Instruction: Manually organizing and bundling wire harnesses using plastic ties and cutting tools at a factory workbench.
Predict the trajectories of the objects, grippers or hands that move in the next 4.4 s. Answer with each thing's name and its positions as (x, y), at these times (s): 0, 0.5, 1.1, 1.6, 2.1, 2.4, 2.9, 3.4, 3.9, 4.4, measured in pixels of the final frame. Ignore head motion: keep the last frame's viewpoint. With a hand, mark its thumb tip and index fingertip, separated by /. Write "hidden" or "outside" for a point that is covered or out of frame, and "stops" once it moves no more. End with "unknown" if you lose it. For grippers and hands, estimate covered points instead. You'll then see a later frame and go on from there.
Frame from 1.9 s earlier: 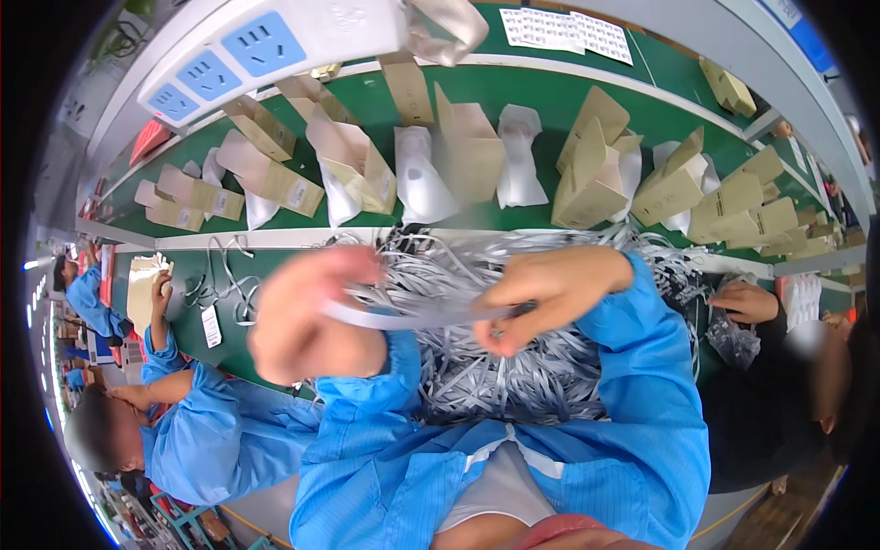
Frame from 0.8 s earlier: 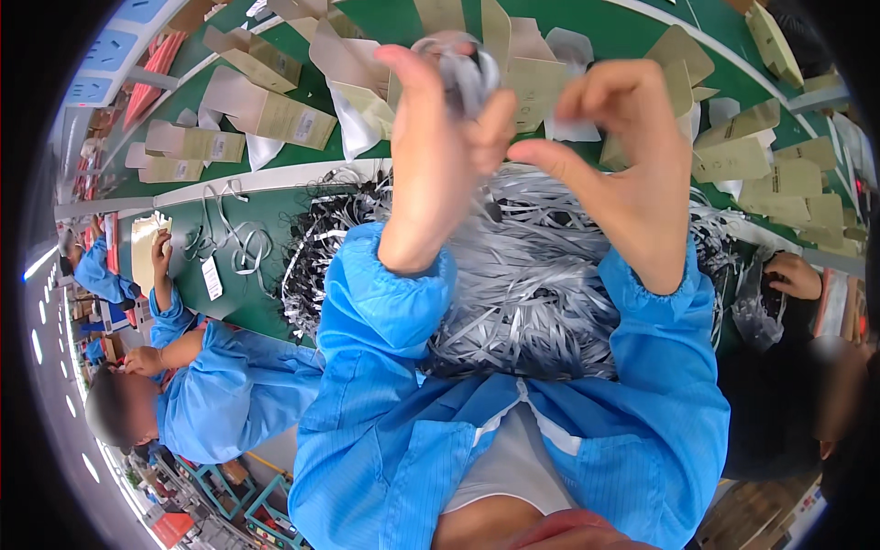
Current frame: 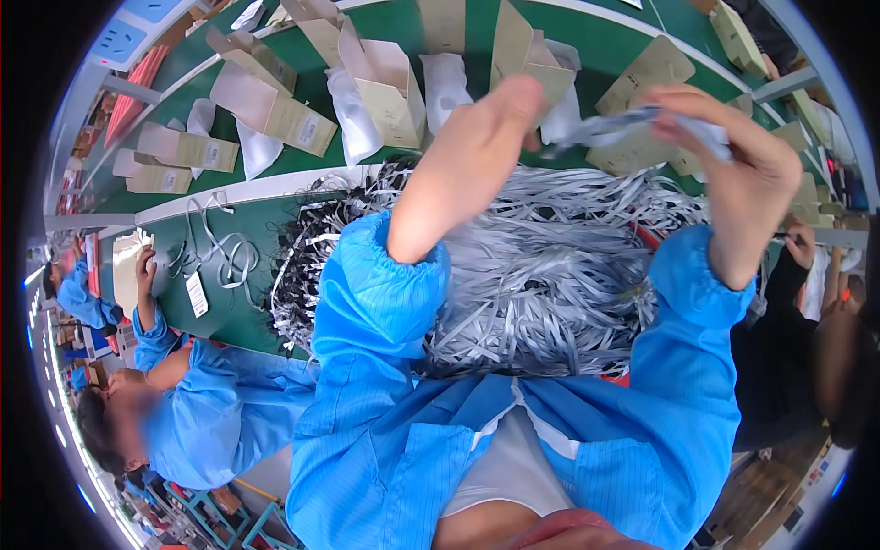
gray ribbon lanyard: (639, 126) (723, 106) hidden hidden hidden hidden hidden hidden hidden hidden
gray ribbon lanyard: hidden hidden (632, 230) (628, 171) (626, 141) (608, 192) (699, 107) hidden hidden hidden
left hand: (534, 96)/(542, 94) (535, 169)/(529, 163) (606, 227)/(618, 220) (609, 205)/(613, 163) (623, 189)/(626, 223) (619, 124)/(646, 156) (560, 206)/(548, 204) (556, 178)/(552, 168) (579, 200)/(565, 180) (663, 275)/(674, 259)
right hand: (676, 119)/(662, 93) (747, 111)/(741, 89) (576, 266)/(572, 124) (696, 141)/(662, 170) (604, 195)/(605, 133) (557, 219)/(549, 207) (743, 56)/(725, 53) (621, 55)/(616, 53) (622, 174)/(622, 166) (827, 295)/(790, 290)

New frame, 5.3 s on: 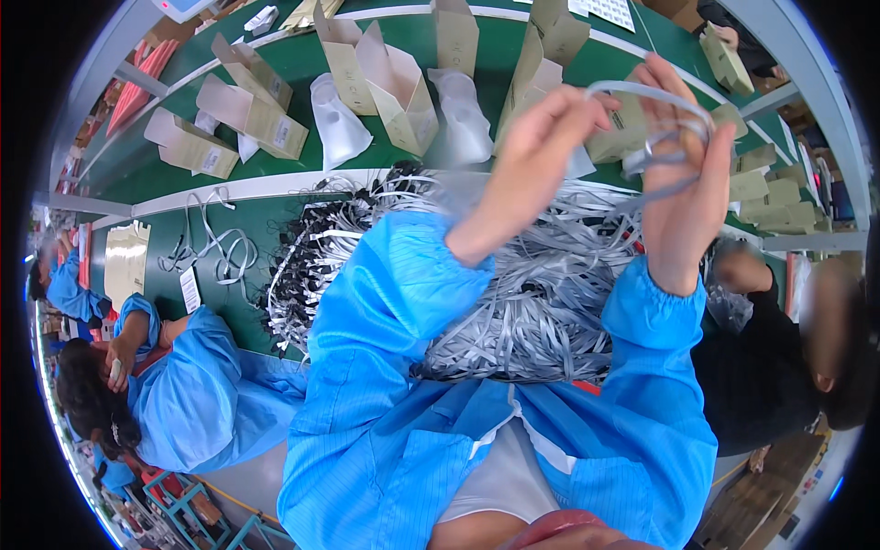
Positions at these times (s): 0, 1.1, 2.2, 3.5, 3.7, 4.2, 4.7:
gray ribbon lanyard: hidden hidden hidden (546, 185) (586, 184) (782, 222) (643, 154)
left hand: (589, 97)/(612, 116) (631, 222)/(623, 230) (556, 204)/(531, 194) (530, 187)/(514, 176) (579, 198)/(577, 140) (726, 204)/(694, 225) (661, 97)/(638, 142)
right hand: (720, 108)/(655, 86) outside (673, 73)/(678, 78) (564, 195)/(568, 190) (608, 193)/(610, 182) (870, 268)/(866, 250) (614, 213)/(598, 218)

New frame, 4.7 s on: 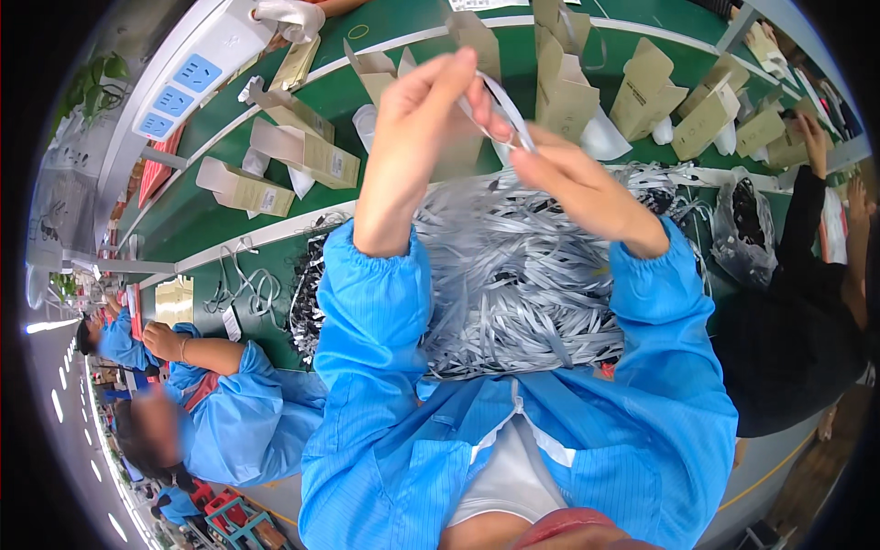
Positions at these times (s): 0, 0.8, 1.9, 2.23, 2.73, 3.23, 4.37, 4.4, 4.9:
gray ribbon lanyard: (506, 114) (612, 41) hidden hidden hidden hidden hidden hidden hidden
gray ribbon lanyard: hidden hidden hidden hidden (518, 148) (514, 125) (493, 123) (494, 123) (544, 134)
left hand: (475, 57)/(485, 106) (522, 179)/(520, 166) (518, 181)/(518, 173) (522, 182)/(519, 177) (501, 175)/(504, 157) (478, 143)/(482, 131) (455, 103)/(488, 125) (456, 98)/(489, 116) (484, 112)/(533, 123)
right hand: (502, 181)/(508, 192) outside/(630, 5) (624, 46)/(607, 49) (662, 46)/(643, 34) (541, 145)/(536, 149) (516, 170)/(502, 110) (528, 156)/(522, 153) (520, 165)/(515, 160) (558, 149)/(491, 163)

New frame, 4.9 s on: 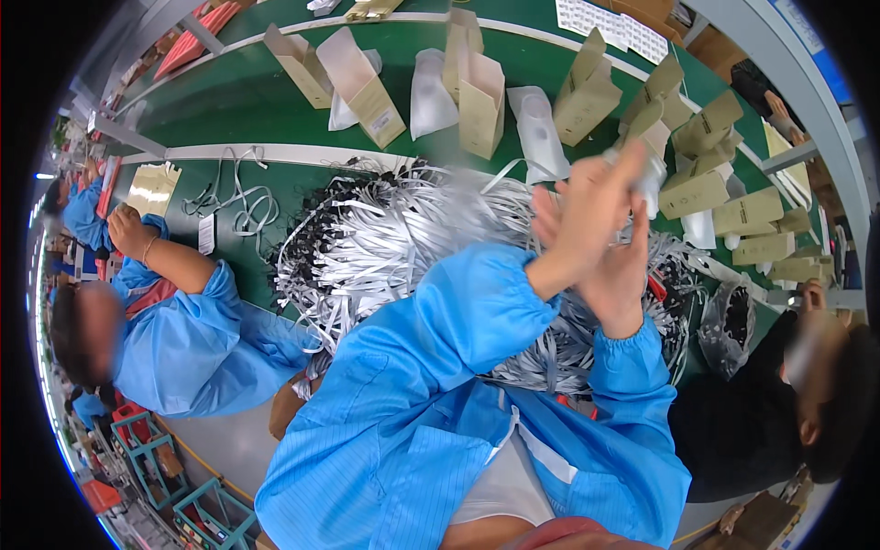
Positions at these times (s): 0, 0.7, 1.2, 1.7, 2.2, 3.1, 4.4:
gray ribbon lanyard: (641, 186) (766, 154) hidden hidden hidden hidden hidden
gray ribbon lanyard: hidden hidden hidden hidden hidden (510, 192) (664, 184)
left hand: (609, 142)/(643, 174) (660, 246)/(648, 176) (294, 128)/(287, 127) (306, 121)/(294, 114) (302, 131)/(289, 129) (493, 211)/(483, 183) (649, 151)/(650, 172)
right hand: (640, 202)/(574, 184) (768, 132)/(753, 124) (726, 69)/(724, 63) (711, 107)/(713, 106) (727, 118)/(734, 117) (545, 195)/(554, 189) (651, 201)/(664, 179)

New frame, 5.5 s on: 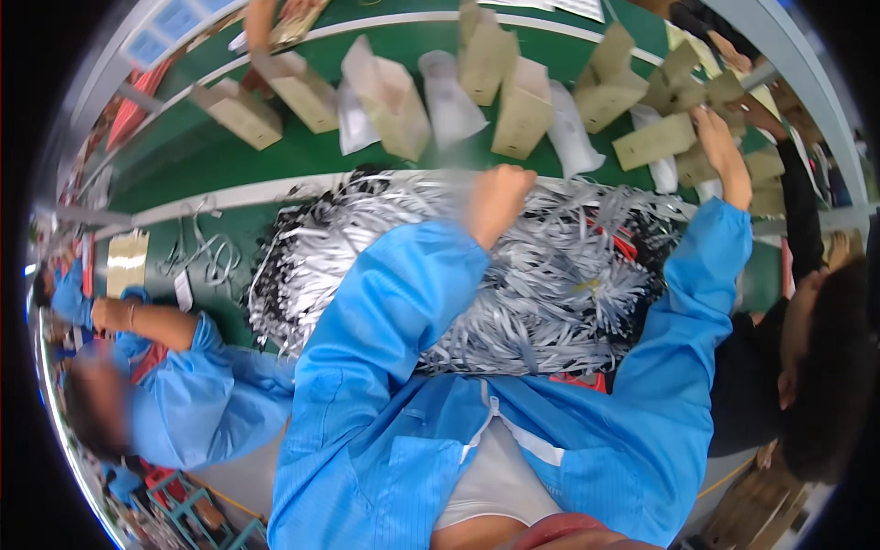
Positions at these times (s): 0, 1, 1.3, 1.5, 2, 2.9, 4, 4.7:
gray ribbon lanyard: hidden (663, 154) (489, 94) (525, 197) (517, 195) (718, 75) hidden hidden
gray ribbon lanyard: hidden hidden hidden hidden hidden hidden (506, 88) (590, 153)
left hand: (522, 191)/(524, 190) (626, 125)/(635, 114) (323, 75)/(282, 42) (593, 253)/(554, 85) (493, 125)/(544, 123) (462, 191)/(477, 180) (377, 48)/(376, 38) (543, 152)/(573, 177)
right hand: (694, 113)/(691, 109) (560, 166)/(547, 102) (587, 191)/(574, 193) (551, 197)/(558, 200) (563, 237)/(556, 218) (741, 67)/(740, 60) (622, 161)/(610, 179) (655, 151)/(642, 155)

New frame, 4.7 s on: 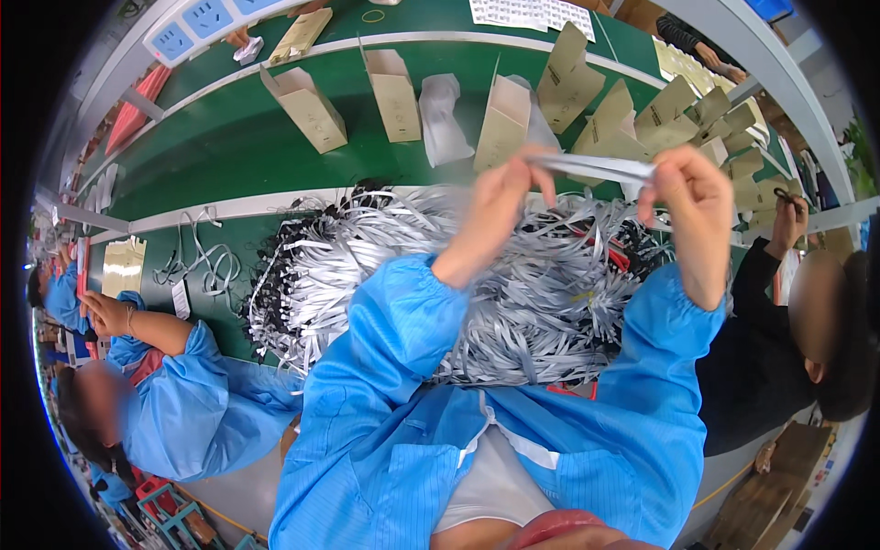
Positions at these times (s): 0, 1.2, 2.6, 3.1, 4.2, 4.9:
gray ribbon lanyard: (594, 168) (703, 63) hidden hidden hidden hidden
gray ribbon lanyard: hidden hidden (559, 197) (582, 206) (599, 165) (771, 150)
left hand: (550, 166)/(576, 190) (604, 219)/(639, 207) (533, 206)/(532, 200) (570, 242)/(577, 199) (548, 131)/(558, 155) (580, 201)/(584, 212)
right hand: (654, 165)/(642, 169) (703, 43)/(695, 46) (592, 207)/(591, 201) (583, 213)/(579, 206) (629, 173)/(619, 167) (788, 137)/(765, 148)

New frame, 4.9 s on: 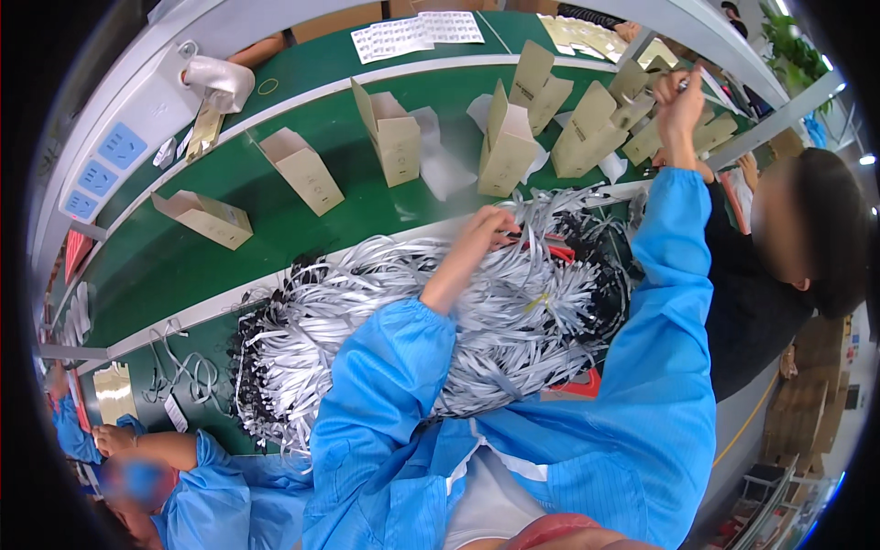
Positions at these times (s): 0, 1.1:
open tan cardboard box: (584, 133) (615, 125)
left hand: (502, 211)/(510, 219) (625, 154)/(599, 108)
right hand: (694, 65)/(674, 85) (618, 130)/(610, 123)

